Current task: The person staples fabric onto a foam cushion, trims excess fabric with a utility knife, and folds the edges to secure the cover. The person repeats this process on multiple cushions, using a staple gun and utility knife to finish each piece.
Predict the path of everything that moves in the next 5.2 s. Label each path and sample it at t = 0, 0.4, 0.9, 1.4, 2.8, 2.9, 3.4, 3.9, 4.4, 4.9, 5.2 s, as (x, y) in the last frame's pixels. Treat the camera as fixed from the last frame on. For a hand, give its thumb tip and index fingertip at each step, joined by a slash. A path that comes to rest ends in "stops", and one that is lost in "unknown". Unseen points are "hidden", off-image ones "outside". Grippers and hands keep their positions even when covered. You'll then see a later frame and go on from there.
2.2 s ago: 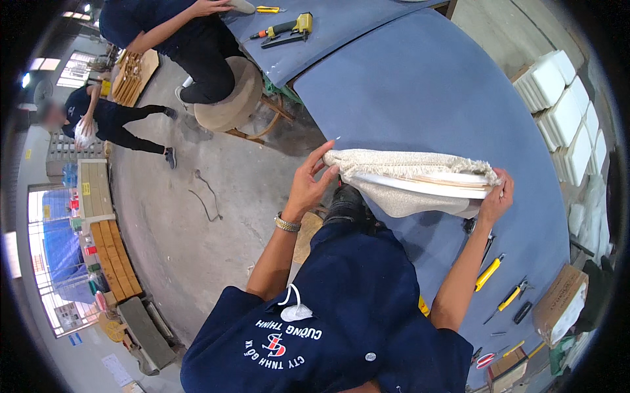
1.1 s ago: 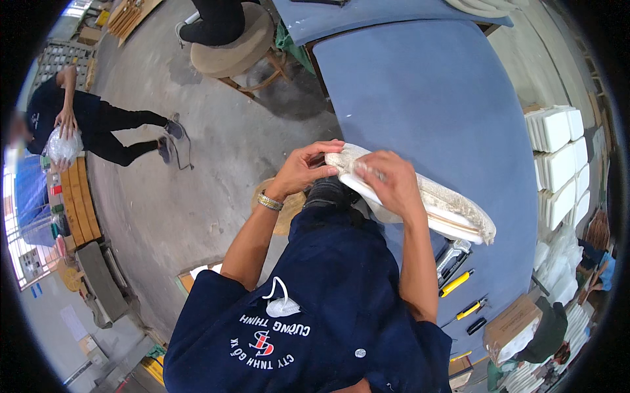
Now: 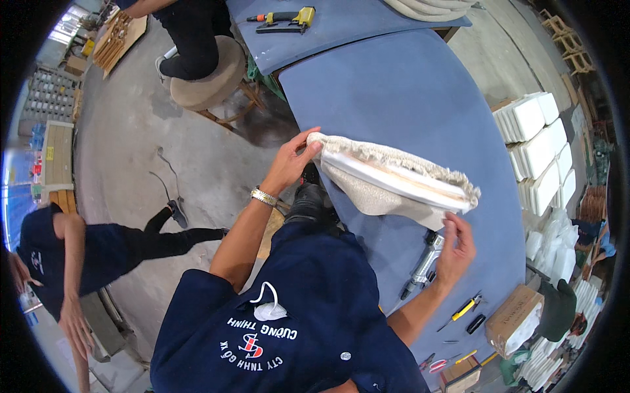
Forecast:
cream fabric-covered cushion: (394, 181) (389, 171) (388, 192) (380, 202) (379, 217) (379, 215) (395, 215) stops
silver pneumatic staple gun: (424, 261) (424, 261) (424, 261) (424, 261) (424, 261) (424, 261) (424, 261) (424, 261) (424, 261) (430, 248) (422, 271)
left hand: (319, 146)/(319, 132) (317, 135)/(317, 127) (316, 165)/(316, 144) (326, 188)/(327, 151) (399, 232)/(437, 221) (399, 230)/(436, 219) (399, 214)/(429, 212) (405, 216)/(441, 214) (398, 217)/(430, 219) stops
right hand: (450, 223)/(450, 216) (421, 180)/(430, 163) (340, 139)/(345, 143) (344, 188)/(360, 178) (416, 232)/(408, 220) (415, 230)/(407, 218) (429, 229)/(420, 231) (425, 219)/(419, 226) (422, 230)/(423, 234) (422, 255)/(440, 255) (422, 270)/(443, 257)

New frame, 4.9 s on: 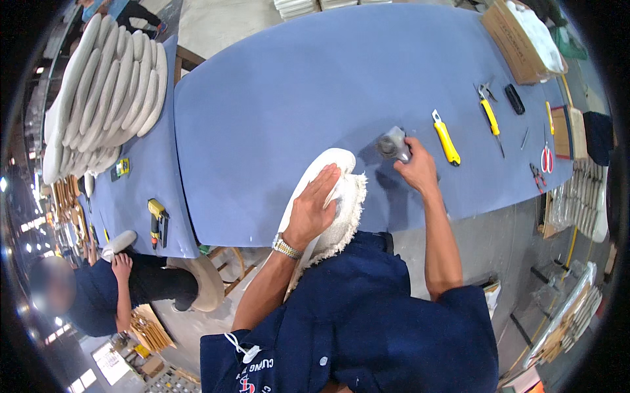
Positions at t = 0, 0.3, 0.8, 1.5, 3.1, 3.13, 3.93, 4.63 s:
cream fabric-covered cushion: (325, 210) (323, 212) (319, 208) (315, 200) (323, 225) (322, 228) (335, 146) (278, 163)
silver pneumatic staple gun: (396, 147) (395, 199) (374, 206) (384, 205) (417, 173) stops
left hand: (330, 201)/(339, 169) (332, 203)/(339, 170) (332, 204)/(338, 170) (336, 207)/(343, 174) (301, 228)/(290, 204) (281, 236)/(271, 220) (301, 198)/(308, 190) (288, 223)/(267, 208)
right hand: (398, 164)/(407, 140) (382, 214)/(383, 174) (365, 217)/(366, 179) (370, 211)/(363, 174) (379, 174)/(377, 156) (373, 175)/(370, 159) (323, 220)/(323, 200) (270, 206)/(286, 204)

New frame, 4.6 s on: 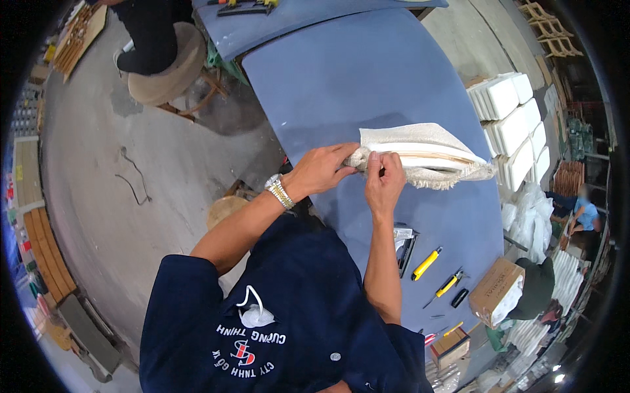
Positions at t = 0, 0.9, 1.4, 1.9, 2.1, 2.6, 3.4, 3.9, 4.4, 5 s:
cream fabric-covered cushion: (421, 157) (421, 147) (420, 157) (421, 161) (419, 161) (420, 165) (418, 167) (419, 167) (415, 170) (414, 178)
silver pneumatic staple gun: (404, 246) (404, 246) (404, 246) (402, 252) (402, 249) (381, 213) (368, 211) (357, 207) (352, 212) (395, 261)
left hand: (351, 172)/(358, 145) (368, 163)/(362, 144) (367, 175)/(364, 147) (364, 180)/(365, 147) (364, 183)/(366, 148) (353, 194)/(367, 151) (340, 188)/(363, 152) (338, 182)/(365, 148) (333, 183)/(363, 149) (352, 200)/(361, 157)
right hand: (372, 153)/(375, 166) (376, 160)/(374, 168) (393, 233)/(405, 229) (392, 254)/(402, 250) (385, 252)/(394, 248) (363, 219)/(376, 212) (352, 218)/(365, 205) (345, 216)/(360, 201) (339, 219)/(353, 205) (386, 264)/(398, 259)

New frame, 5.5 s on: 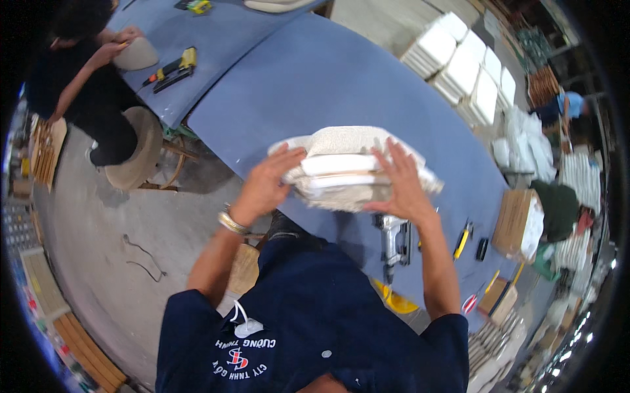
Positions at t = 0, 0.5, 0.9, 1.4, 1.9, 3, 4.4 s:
cream fabric-covered cushion: (352, 169) (335, 133) (360, 159) (373, 155) (386, 151) (388, 147) (393, 140)
yellow utility knife: (428, 233) (428, 233) (428, 233) (428, 233) (442, 192) (408, 132) (418, 206)
left hand: (284, 186)/(304, 157) (326, 129)/(322, 114) (356, 135)/(360, 144) (382, 87)/(371, 78) (396, 104)/(387, 97) (391, 101)/(387, 104) (390, 89)/(389, 86)
right hand: (369, 197)/(377, 149) (366, 137)/(365, 145) (381, 154)/(376, 160) (416, 209)/(422, 208) (442, 187)/(441, 182) (401, 126)/(405, 128) (414, 202)/(419, 205)

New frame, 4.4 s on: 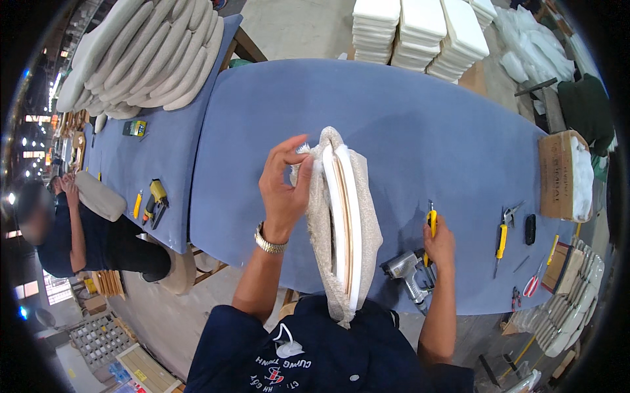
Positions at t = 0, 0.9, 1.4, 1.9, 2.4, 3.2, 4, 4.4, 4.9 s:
cream fabric-covered cushion: (340, 224) (325, 227) (308, 235) (283, 300) (227, 299) (304, 273) (321, 275) (318, 291) (323, 292)
left hand: (309, 156)/(306, 153) (334, 137)/(303, 104) (287, 200)/(257, 145) (300, 335)/(251, 304) (218, 350)/(193, 322) (238, 306)/(249, 299) (248, 303)/(258, 296) (246, 311)/(259, 315) (248, 308)/(262, 305)
right hand: (426, 225)/(434, 222) (440, 296)/(434, 299) (491, 300)/(495, 294) (290, 232)/(271, 207) (214, 250)/(198, 234) (363, 221)/(359, 217) (381, 271)/(375, 271) (377, 283)/(370, 281) (402, 257)/(394, 252)

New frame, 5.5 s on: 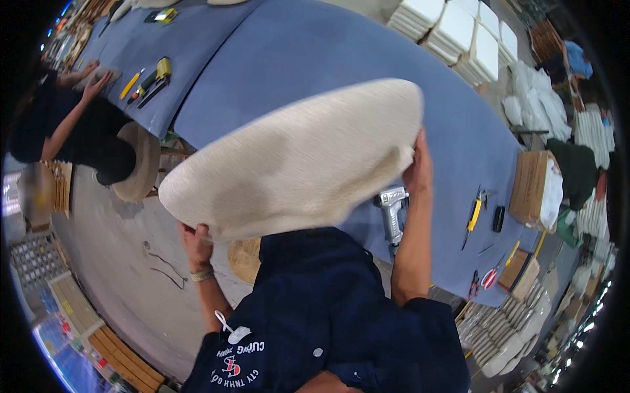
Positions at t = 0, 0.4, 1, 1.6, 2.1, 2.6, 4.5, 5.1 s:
cream fabric-covered cushion: (295, 160) (311, 155) (314, 150) (296, 126) (295, 133) (267, 146) (264, 157) (257, 151)
left hand: (205, 220)/(201, 204) (262, 198)/(246, 167) (357, 133)/(345, 103) (236, 160)/(228, 139) (262, 201)/(260, 170) (266, 182)/(255, 163) (246, 187)/(235, 168) (234, 169)/(217, 150)
right hand: (423, 128)/(407, 116) (387, 94)/(378, 97) (387, 106)/(384, 97) (393, 211)/(389, 209) (285, 181)/(284, 187) (274, 176)/(273, 192) (254, 189)/(253, 198) (228, 173)/(234, 164)

